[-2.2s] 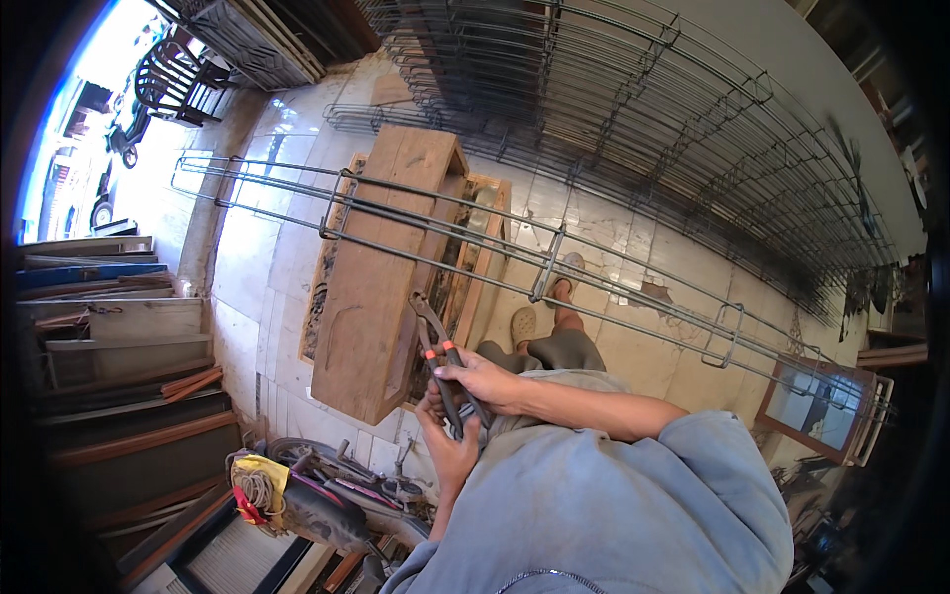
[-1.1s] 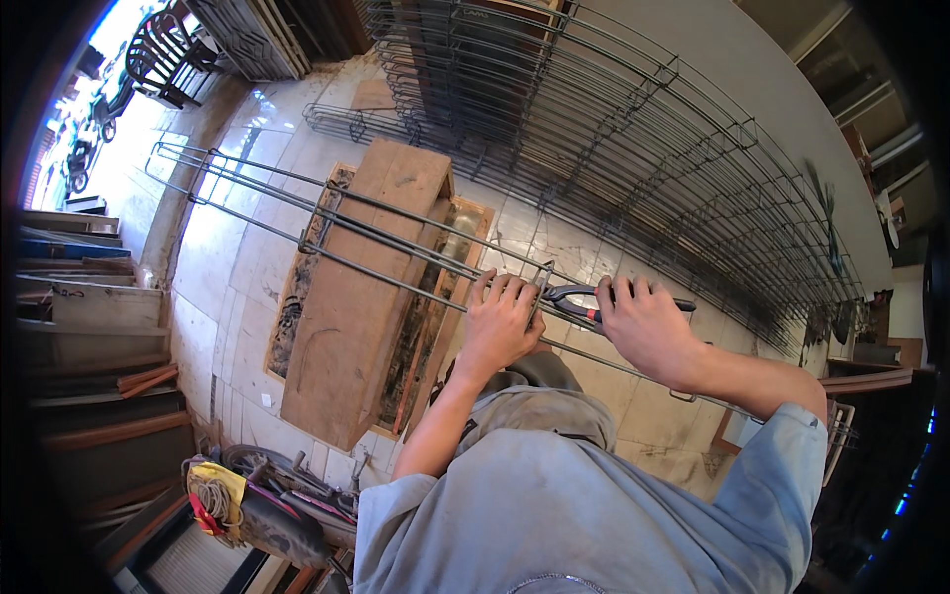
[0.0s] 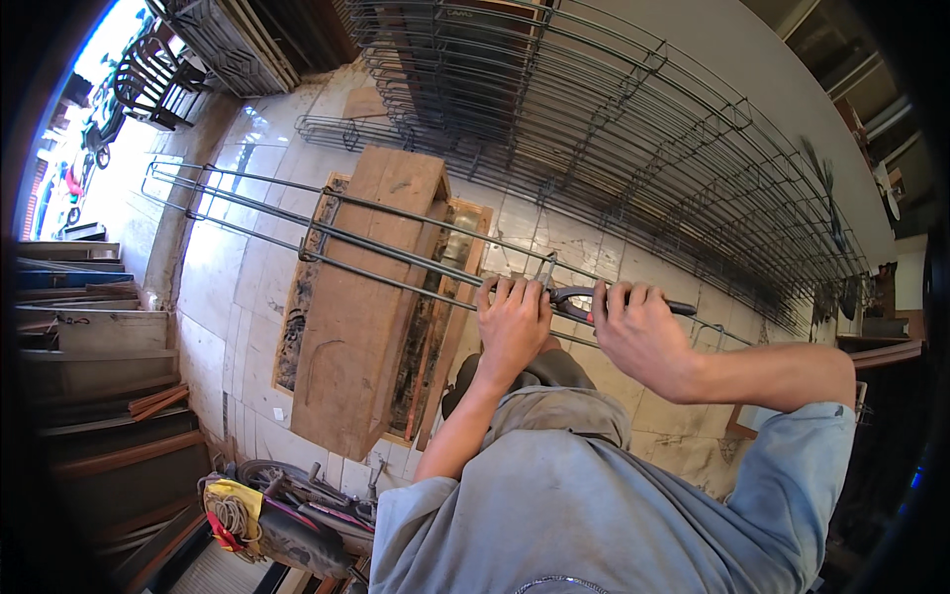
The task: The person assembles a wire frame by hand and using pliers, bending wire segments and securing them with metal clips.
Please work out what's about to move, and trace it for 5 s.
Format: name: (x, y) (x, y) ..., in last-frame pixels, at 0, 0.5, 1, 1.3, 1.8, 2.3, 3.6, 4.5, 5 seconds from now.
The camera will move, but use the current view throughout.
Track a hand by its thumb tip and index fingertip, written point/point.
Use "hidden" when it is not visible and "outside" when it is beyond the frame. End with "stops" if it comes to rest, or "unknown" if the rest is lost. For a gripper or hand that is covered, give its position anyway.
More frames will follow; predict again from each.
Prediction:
pliers with black and orange handles: (597, 304) (601, 302) (590, 256) (565, 278) (568, 285) (590, 262) (352, 208) (687, 452) (745, 342)
long steel wire frame: (542, 285) (543, 286) (540, 292) (538, 293) (544, 297) (540, 297) (508, 295) (618, 332) (633, 341)
left hand: (547, 297)/(536, 290) (545, 295)/(536, 291) (543, 301)/(539, 299) (540, 306)/(539, 303) (539, 307)/(537, 306) (548, 304)/(538, 306) (524, 314)/(485, 291) (636, 401)/(649, 373) (685, 380)/(669, 357)
right hand: (621, 320)/(614, 282) (634, 300)/(632, 271) (612, 279)/(635, 247) (586, 296)/(604, 270) (587, 296)/(599, 259) (612, 275)/(622, 248) (362, 218)/(383, 195) (689, 477)/(700, 450) (749, 370)/(757, 351)

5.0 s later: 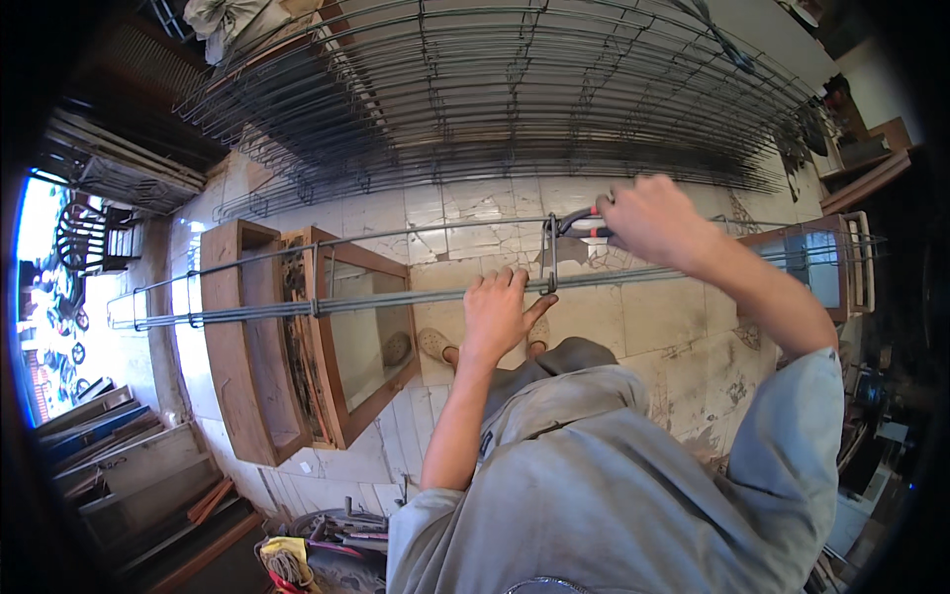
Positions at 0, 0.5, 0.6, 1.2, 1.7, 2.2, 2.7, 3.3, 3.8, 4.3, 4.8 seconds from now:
pliers with black and orange handles: (594, 223) (742, 212) (772, 220) (740, 230) (746, 231) (742, 236) (824, 246) (777, 240) (784, 229) (742, 219) (462, 386)
long steel wire frame: (453, 282) (555, 267) (560, 267) (585, 266) (585, 267) (585, 269) (604, 264) (631, 264) (622, 258) (323, 293) (323, 293)
left hand: (551, 297)/(520, 280) (575, 302)/(544, 254) (639, 298)/(621, 246) (652, 284)/(629, 268) (647, 286)/(626, 273) (646, 284)/(626, 272) (687, 293)/(683, 251) (717, 281)/(716, 251) (721, 279)/(711, 248) (671, 330)/(666, 291) (330, 396)/(324, 392)
right hand: (618, 255)/(620, 226) (754, 242)/(753, 211) (779, 251)/(782, 227) (757, 253)/(759, 233) (764, 253)/(764, 233) (762, 248)/(765, 228) (825, 267)/(826, 250) (785, 245)/(777, 234) (792, 231)/(789, 225) (755, 244)/(731, 225) (504, 396)/(489, 383)

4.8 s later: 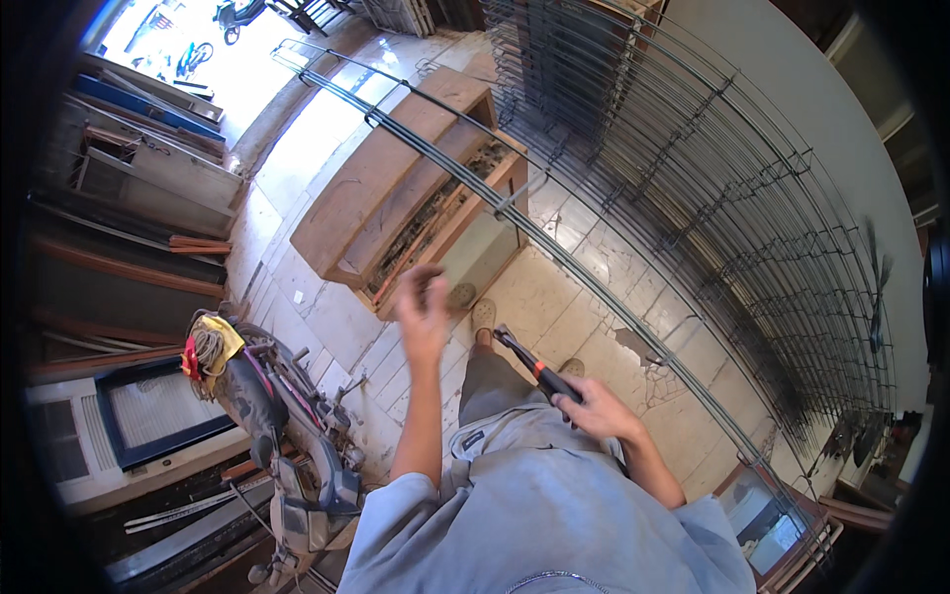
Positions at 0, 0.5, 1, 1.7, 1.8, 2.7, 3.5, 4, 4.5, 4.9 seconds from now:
pliers with black and orange handles: (537, 367) (503, 325) (469, 315) (484, 243) (470, 237) (470, 246) (467, 261) (473, 264) (448, 254) (472, 268)
left hand: (441, 277)/(435, 269) (517, 245)/(507, 221) (442, 178)/(448, 149) (464, 195)/(469, 175) stops
right hand: (561, 401)/(555, 383) (514, 366)/(516, 357) (458, 356)/(487, 346) (447, 265)/(477, 264) (446, 265)/(476, 264) (433, 264)/(461, 262) (424, 285)/(456, 282) (434, 296)/(466, 294) (426, 292)/(456, 290) (438, 304)/(471, 300)

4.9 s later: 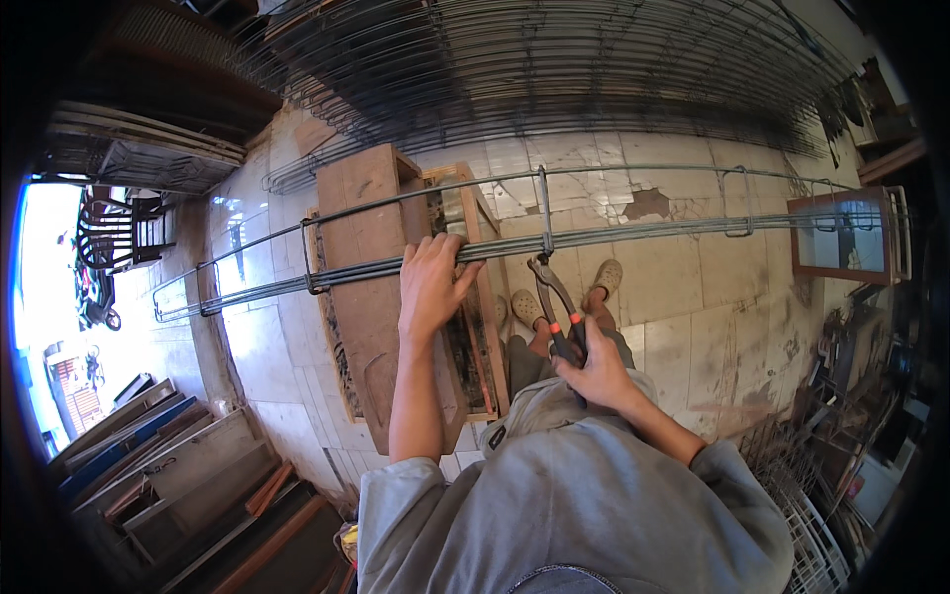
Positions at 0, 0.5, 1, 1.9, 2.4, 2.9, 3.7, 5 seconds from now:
pliers with black and orange handles: (564, 319) (500, 327) (474, 291) (507, 310) (528, 279) (480, 311) (459, 301) (459, 301)
thin wooden measuring stick: hidden hidden hidden (473, 345) (486, 329) (458, 325) (425, 261) (416, 188)
left hand: (478, 263)/(461, 245) (553, 259)/(557, 209) (558, 248)/(558, 216) (498, 387)/(485, 371) (496, 383)/(479, 364) (475, 348)/(433, 334) (425, 263)/(396, 248) (393, 201)/(391, 187)
right hand: (554, 367)/(570, 335) (495, 360)/(500, 317) (498, 349)/(491, 316) (523, 330)/(515, 310) (542, 302)/(538, 279) (513, 349)/(503, 327) (541, 241)/(543, 227) (528, 175)/(528, 153)

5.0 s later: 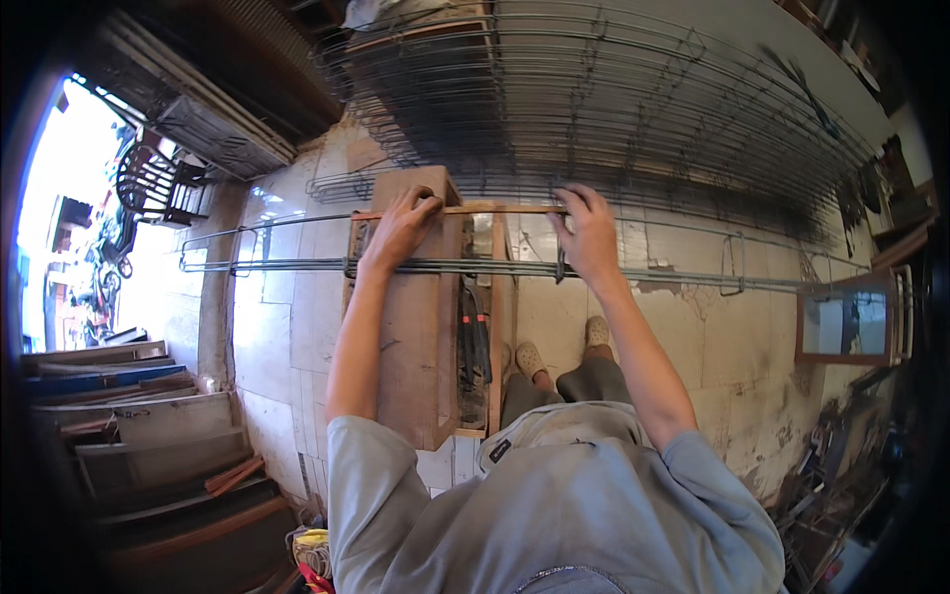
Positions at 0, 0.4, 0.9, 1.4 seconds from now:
right hand: (556, 217)/(559, 198) (570, 219)/(570, 209) (628, 203)/(628, 186) (649, 233)/(649, 215)

